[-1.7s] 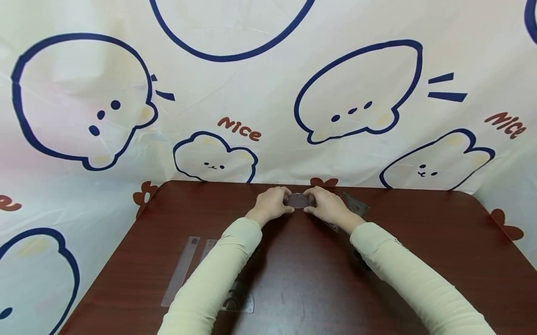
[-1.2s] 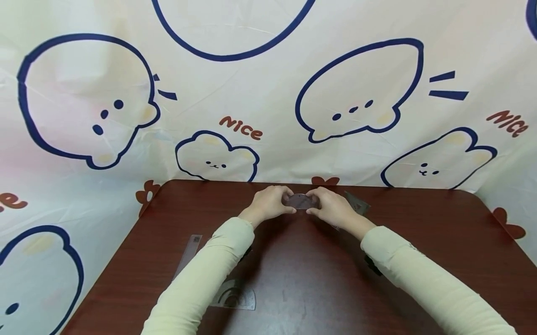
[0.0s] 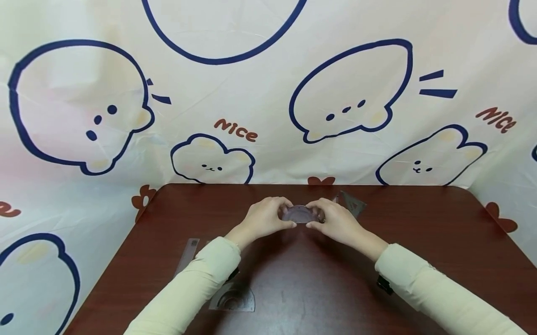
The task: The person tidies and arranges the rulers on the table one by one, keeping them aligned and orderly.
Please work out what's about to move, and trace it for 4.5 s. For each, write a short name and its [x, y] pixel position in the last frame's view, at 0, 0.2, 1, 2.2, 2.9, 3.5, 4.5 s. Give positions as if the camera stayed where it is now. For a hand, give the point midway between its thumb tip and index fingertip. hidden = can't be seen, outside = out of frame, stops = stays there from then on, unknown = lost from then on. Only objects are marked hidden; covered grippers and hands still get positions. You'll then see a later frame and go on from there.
clear purple-tinted protractor: [300, 215] [300, 216] [301, 229] [298, 252] [295, 264] [291, 279] [286, 293]
left hand: [289, 217] [289, 219] [291, 232] [286, 254] [283, 265] [279, 277] [275, 289]
right hand: [301, 217] [301, 219] [304, 232] [300, 256] [297, 268] [293, 282] [287, 295]

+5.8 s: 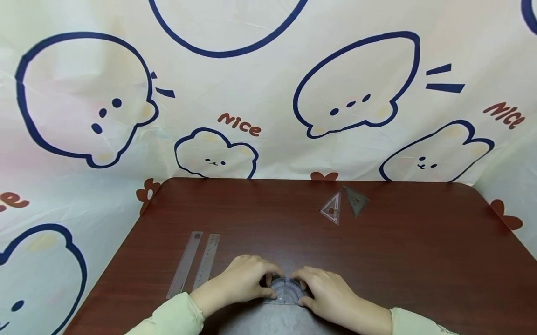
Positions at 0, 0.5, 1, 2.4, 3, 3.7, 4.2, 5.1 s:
left hand: [275, 287] [273, 288] [273, 287] [276, 261] [285, 247] [294, 233] [294, 227] [317, 213]
right hand: [288, 291] [288, 293] [288, 294] [300, 268] [313, 252] [331, 227] [335, 212] [338, 203]

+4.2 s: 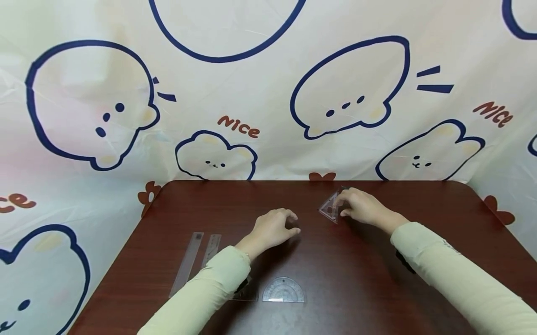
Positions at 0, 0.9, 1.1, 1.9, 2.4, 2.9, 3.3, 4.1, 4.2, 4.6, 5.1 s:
clear pink triangular set square: [331, 209] [331, 209] [330, 208] [330, 207] [326, 208] [324, 208] [324, 208] [321, 208] stops
left hand: [293, 225] [316, 212] [317, 211] [323, 213] [318, 213] [316, 213] [316, 213] [311, 212] stops
right hand: [333, 211] [336, 202] [334, 201] [330, 201] [328, 203] [327, 204] stops

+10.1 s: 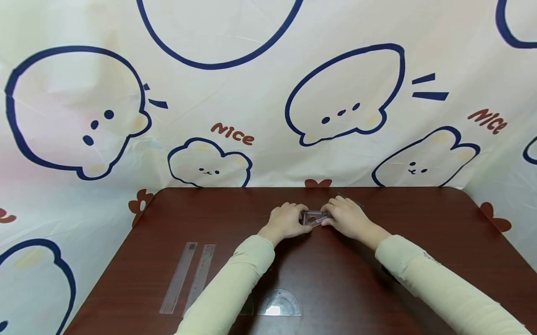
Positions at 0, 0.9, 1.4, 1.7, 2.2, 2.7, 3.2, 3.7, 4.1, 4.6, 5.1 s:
clear pink triangular set square: [313, 219] [321, 232] [326, 247] [328, 259] [330, 270] [332, 283] [332, 292] [331, 293] [330, 296] [330, 300] [331, 302]
left hand: [305, 218] [311, 232] [315, 246] [317, 259] [319, 267] [322, 279] [319, 286] [318, 289] [318, 292] [319, 296] [320, 297]
right hand: [317, 218] [325, 236] [329, 250] [332, 262] [334, 273] [337, 286] [336, 295] [336, 296] [338, 296] [340, 301] [340, 304]

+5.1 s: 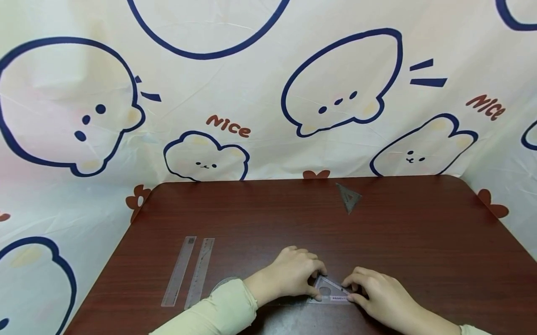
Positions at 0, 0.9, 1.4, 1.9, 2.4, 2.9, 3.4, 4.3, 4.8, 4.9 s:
left hand: [319, 287] [318, 289] [318, 282] [318, 267] [317, 253] [316, 246] [317, 235] [318, 220] stops
right hand: [339, 293] [340, 294] [340, 291] [339, 276] [342, 257] [345, 238] [347, 221] [350, 199] [347, 198] [345, 199]

